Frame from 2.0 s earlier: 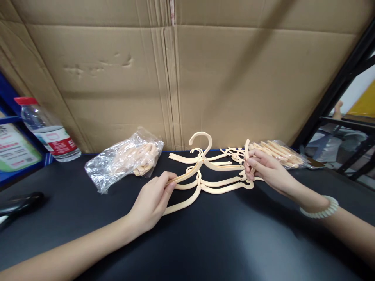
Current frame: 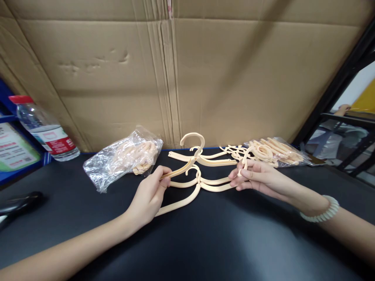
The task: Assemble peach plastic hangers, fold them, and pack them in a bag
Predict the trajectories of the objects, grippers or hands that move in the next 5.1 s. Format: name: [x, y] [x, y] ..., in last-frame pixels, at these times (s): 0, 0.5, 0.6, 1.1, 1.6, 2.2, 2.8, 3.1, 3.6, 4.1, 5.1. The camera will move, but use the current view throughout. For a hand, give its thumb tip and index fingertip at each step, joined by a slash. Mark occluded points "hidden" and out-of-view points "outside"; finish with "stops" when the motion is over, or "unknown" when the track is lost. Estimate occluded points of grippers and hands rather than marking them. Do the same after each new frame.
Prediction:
peach plastic hanger: [196, 158] [197, 160] [197, 161] [197, 161] [198, 162] [201, 169] [201, 170] [201, 171] [201, 172] [197, 158] [198, 185]
peach hanger end piece: [247, 156] [250, 155] [249, 155] [251, 157] [255, 158] [250, 162] [250, 162] [251, 162] [250, 162] [254, 156] [256, 192]
left hand: [168, 176]/[171, 179] [169, 177]/[171, 181] [168, 177]/[171, 180] [168, 176]/[171, 179] [168, 176]/[171, 179] [167, 177]/[171, 178] [167, 177]/[172, 178] [167, 177]/[171, 178] [167, 177]/[172, 178] [170, 177]/[173, 176] [179, 205]/[185, 204]
right hand: [240, 172]/[239, 173] [242, 162]/[241, 165] [241, 164]/[241, 167] [241, 169]/[239, 168] [245, 167]/[244, 168] [242, 176]/[242, 177] [243, 176]/[244, 176] [243, 174]/[244, 175] [242, 174]/[244, 175] [246, 159]/[238, 161] [241, 200]/[244, 200]

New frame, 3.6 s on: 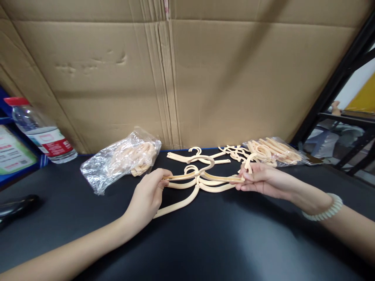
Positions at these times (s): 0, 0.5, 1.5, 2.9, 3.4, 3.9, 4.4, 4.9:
peach plastic hanger: [199, 173] [195, 158] [197, 186] [203, 195] [198, 200] [199, 203] [201, 189] [197, 184]
peach hanger end piece: [248, 162] [253, 156] [254, 193] [265, 204] hidden hidden hidden hidden
left hand: [165, 179]/[171, 179] [169, 178]/[172, 177] [178, 207]/[184, 205] [177, 193]/[185, 192] [176, 196]/[189, 188] [179, 199]/[188, 196] [181, 199]/[184, 200] [171, 194]/[179, 200]
right hand: [241, 174]/[243, 176] [245, 159]/[237, 161] [240, 200]/[243, 200] [245, 176]/[242, 183] [230, 213]/[232, 213] [234, 199]/[232, 205] [232, 193]/[228, 194] [234, 182]/[231, 186]

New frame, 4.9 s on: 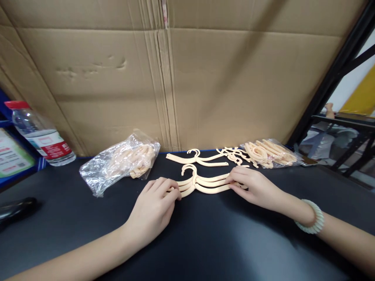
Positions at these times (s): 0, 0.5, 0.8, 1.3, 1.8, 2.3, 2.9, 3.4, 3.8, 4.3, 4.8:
left hand: [170, 195]/[178, 201] [177, 204]/[186, 209] [178, 203]/[189, 205] [179, 203]/[189, 204] [177, 200]/[187, 198] [174, 186]/[175, 175] [173, 186]/[176, 188] [174, 186]/[177, 188] [174, 187]/[177, 188] [175, 186]/[178, 188] [172, 185]/[174, 189]
right hand: [232, 183]/[228, 187] [232, 174]/[227, 173] [228, 174]/[220, 166] [223, 166]/[220, 167] [230, 159]/[233, 161] [235, 167]/[240, 169] [247, 153]/[245, 154] [257, 162]/[252, 166] [253, 162]/[253, 167] [255, 148]/[252, 151] [251, 149]/[248, 150]

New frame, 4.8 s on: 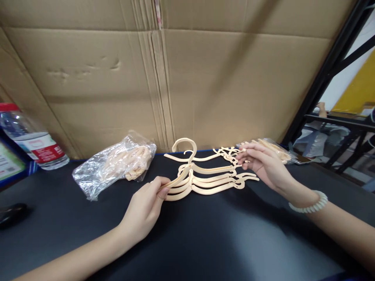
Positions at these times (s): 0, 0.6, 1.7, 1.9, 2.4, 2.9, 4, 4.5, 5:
peach plastic hanger: [190, 165] [190, 165] [193, 171] [193, 171] [183, 159] [193, 197] stops
peach hanger end piece: [245, 152] [247, 148] [235, 155] [239, 155] [246, 156] [260, 207] [248, 186] stops
right hand: [245, 149]/[242, 150] [235, 163]/[236, 160] [231, 173]/[238, 173] [231, 174]/[239, 171] [238, 160]/[233, 160] [249, 148]/[249, 156] unknown

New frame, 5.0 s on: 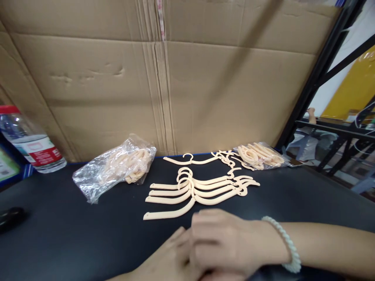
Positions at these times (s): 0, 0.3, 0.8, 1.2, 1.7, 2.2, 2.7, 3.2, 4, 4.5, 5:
peach plastic hanger: [191, 162] [191, 162] [191, 162] [191, 162] [191, 162] [191, 162] [191, 162] [191, 162] [189, 156] [199, 160] [197, 161]
peach hanger end piece: [246, 187] [238, 194] [237, 186] [236, 181] [237, 180] [237, 180] [235, 180] [237, 180] stops
left hand: outside/[214, 255] [186, 231]/[196, 217] [184, 224]/[193, 213] [184, 224]/[193, 212] [183, 225]/[195, 217] [176, 199]/[177, 184] [176, 205]/[178, 189] [179, 217]/[195, 213] [178, 220]/[194, 221] [172, 195]/[175, 179] [177, 192]/[176, 199]
right hand: outside/[192, 266] [223, 210]/[209, 181] [226, 198]/[216, 182] [227, 195]/[218, 180] [228, 194]/[219, 179] [228, 193]/[220, 179] [225, 191]/[219, 180] [223, 182]/[219, 177] [211, 153]/[210, 156] [231, 168]/[233, 170] [245, 154]/[243, 161]

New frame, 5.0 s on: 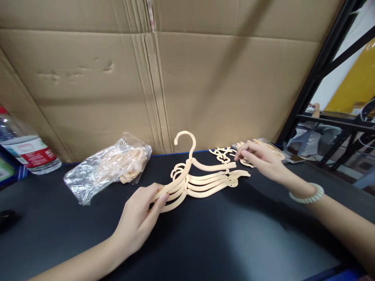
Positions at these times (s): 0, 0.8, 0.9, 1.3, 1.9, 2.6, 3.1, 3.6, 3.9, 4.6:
peach plastic hanger: [191, 160] [193, 163] [194, 163] [194, 164] [193, 164] [196, 168] [197, 171] [198, 172] [189, 165] [187, 181]
peach hanger end piece: hidden [241, 149] [240, 150] [243, 153] [231, 148] [236, 156] [233, 161] [233, 160] [236, 156] [235, 167]
right hand: [241, 152]/[239, 159] [242, 161]/[242, 162] [243, 160]/[241, 160] [245, 161]/[246, 164] [237, 160]/[240, 162] [233, 171]/[235, 173] [233, 174]/[236, 173] [231, 174]/[235, 173] [228, 170]/[234, 169] [240, 152]/[236, 150]

